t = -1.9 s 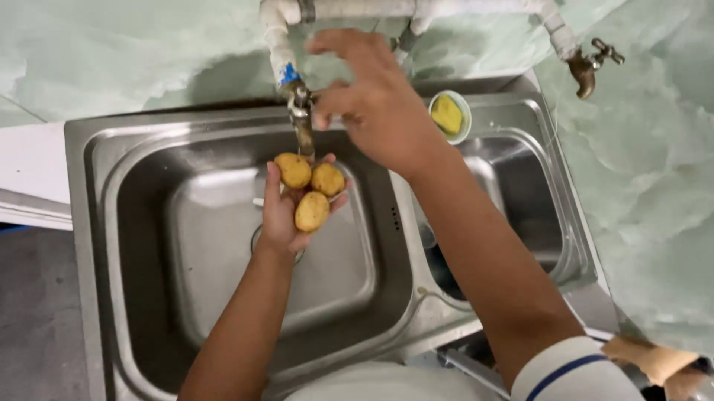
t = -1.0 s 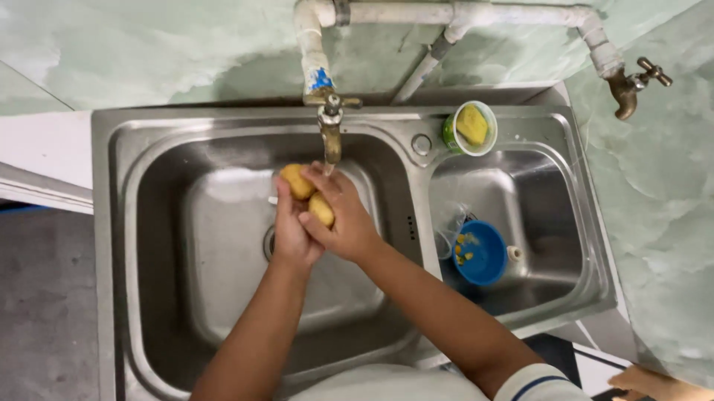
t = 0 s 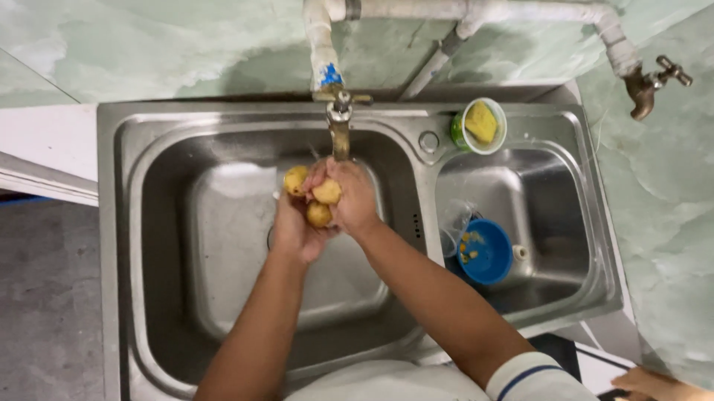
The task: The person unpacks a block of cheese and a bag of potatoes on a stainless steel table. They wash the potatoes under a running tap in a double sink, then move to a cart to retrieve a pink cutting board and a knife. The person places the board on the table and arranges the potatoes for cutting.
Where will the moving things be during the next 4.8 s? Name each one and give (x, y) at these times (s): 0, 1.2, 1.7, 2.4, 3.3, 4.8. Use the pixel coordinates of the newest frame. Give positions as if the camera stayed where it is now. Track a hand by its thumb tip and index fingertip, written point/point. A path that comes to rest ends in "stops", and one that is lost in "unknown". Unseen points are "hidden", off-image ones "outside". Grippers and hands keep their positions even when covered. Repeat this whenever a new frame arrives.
three small yellow potatoes: (315, 195) (313, 197) (318, 202) (317, 196) (325, 202) (329, 213)
left hand: (284, 179)/(313, 177) (271, 178)/(293, 186) (304, 176)/(318, 180) (285, 174)/(287, 178) (298, 178)/(304, 181) (311, 197)/(333, 180)
right hand: (334, 161)/(321, 178) (336, 169)/(316, 165) (319, 187)/(328, 181) (341, 156)/(323, 169) (339, 173)/(332, 170) (317, 114)/(310, 81)

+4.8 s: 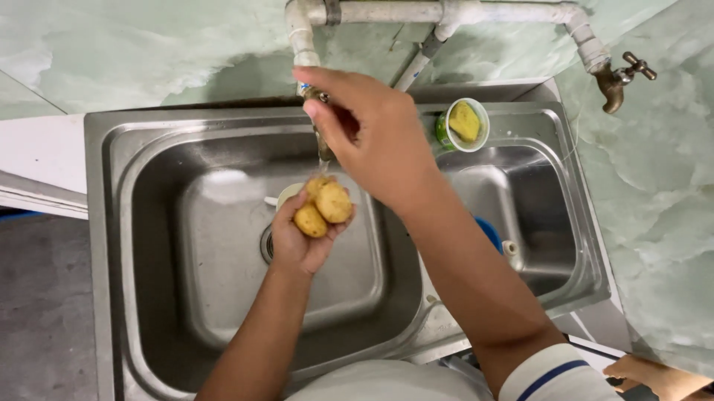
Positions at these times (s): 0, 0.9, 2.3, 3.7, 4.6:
three small yellow potatoes: (322, 207) (302, 207) (319, 239) (412, 281) outside
left hand: (304, 191)/(326, 175) (280, 192)/(294, 175) (311, 223)/(311, 207) (368, 252)/(400, 236) outside
right hand: (308, 105)/(300, 72) (311, 90)/(357, 128) (329, 244)/(332, 214) (484, 292)/(456, 269) outside

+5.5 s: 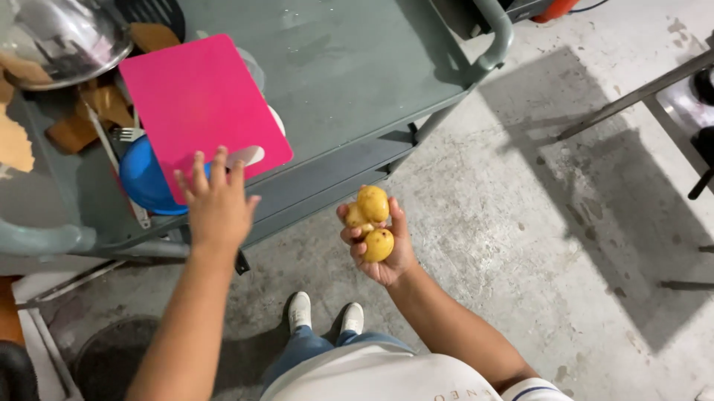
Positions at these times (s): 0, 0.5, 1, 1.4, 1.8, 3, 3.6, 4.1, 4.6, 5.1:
three small yellow potatoes: (371, 221) (363, 211) (340, 200) (384, 209) (428, 164) (418, 133) (417, 133) (464, 143) (677, 175) outside
pink cutting board: (204, 115) (124, 56) (138, 93) (309, 106) (361, 86) (369, 68) (367, 58) (443, 42) (691, 87) outside
large knife with red and black handle: hidden hidden hidden hidden (164, 106) (205, 106) (222, 136) (277, 53) (631, 31) (666, 0)
left hand: (255, 198)/(238, 162) (168, 151)/(163, 151) (104, 212)/(146, 203) (282, 177)/(284, 164) (370, 156)/(355, 143) (248, 151)/(214, 144) (247, 193)/(227, 204) (318, 173)/(320, 168) (552, 103)/(543, 109) (597, 46)/(585, 63)
right hand: (396, 201)/(364, 191) (388, 188)/(358, 177) (366, 178)/(336, 169) (410, 191)/(380, 178) (448, 143)/(418, 142) (420, 113)/(405, 116) (417, 117)/(404, 116) (467, 136)/(456, 126) (672, 167)/(661, 160) (713, 110)/(705, 109)

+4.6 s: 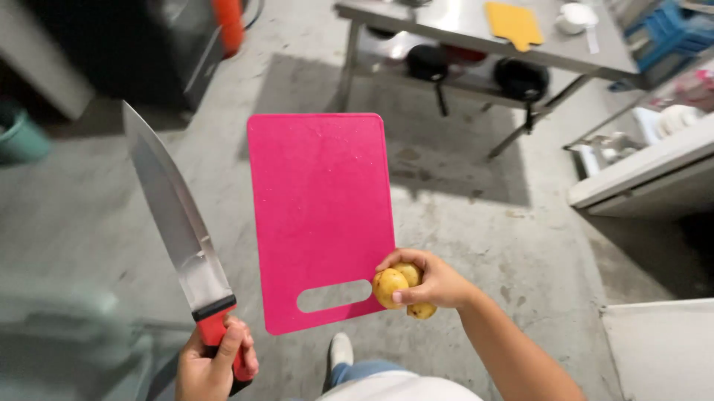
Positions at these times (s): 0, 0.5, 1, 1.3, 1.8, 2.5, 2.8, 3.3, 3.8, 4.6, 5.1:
three small yellow potatoes: (403, 288) (387, 142) (334, 7) outside outside outside outside outside outside outside outside
pink cutting board: (324, 218) (340, 105) outside outside outside outside outside outside outside outside outside
large knife with red and black handle: (195, 262) (241, 90) outside outside outside outside outside outside outside outside outside
left hand: (234, 325)/(237, 327) (245, 148)/(254, 166) (217, 18)/(222, 34) outside outside outside outside outside outside outside outside
right hand: (390, 295)/(379, 270) (378, 142)/(375, 135) (327, 8)/(328, 10) outside outside outside outside outside outside outside outside

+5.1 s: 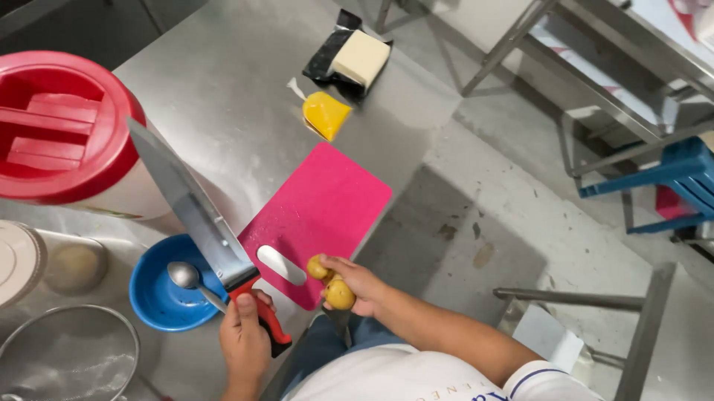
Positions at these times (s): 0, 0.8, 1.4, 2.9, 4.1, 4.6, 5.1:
three small yellow potatoes: (331, 283) (272, 143) (263, 142) (264, 139) (264, 139) hidden hidden
pink cutting board: (316, 223) (307, 211) (307, 211) (307, 211) (307, 211) hidden hidden
large knife with red and black handle: (214, 242) (250, 243) (238, 253) (256, 226) (257, 277) hidden hidden
left hand: (243, 297)/(266, 302) (293, 287)/(308, 292) (284, 296)/(300, 304) (289, 259)/(294, 272) outside outside outside
right hand: (326, 259)/(320, 264) (270, 167)/(260, 144) (259, 138)/(244, 119) (283, 94)/(278, 91) outside outside outside

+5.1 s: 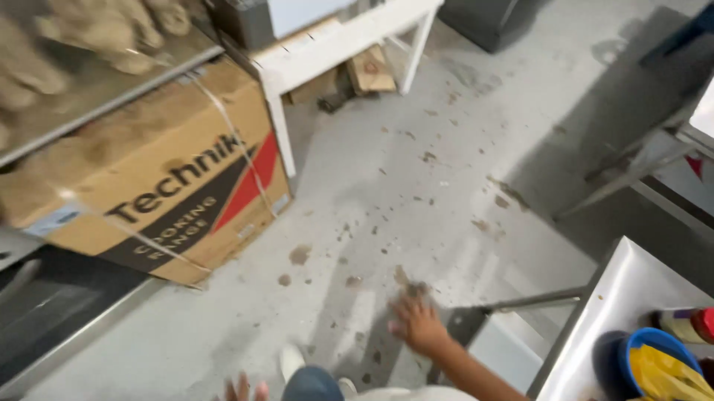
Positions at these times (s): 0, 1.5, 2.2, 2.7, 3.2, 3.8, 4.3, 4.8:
left hand: (260, 366)/(235, 351) (538, 211)/(585, 225) outside outside outside unknown
right hand: (389, 324)/(392, 305) (509, 257)/(521, 298) outside outside outside unknown

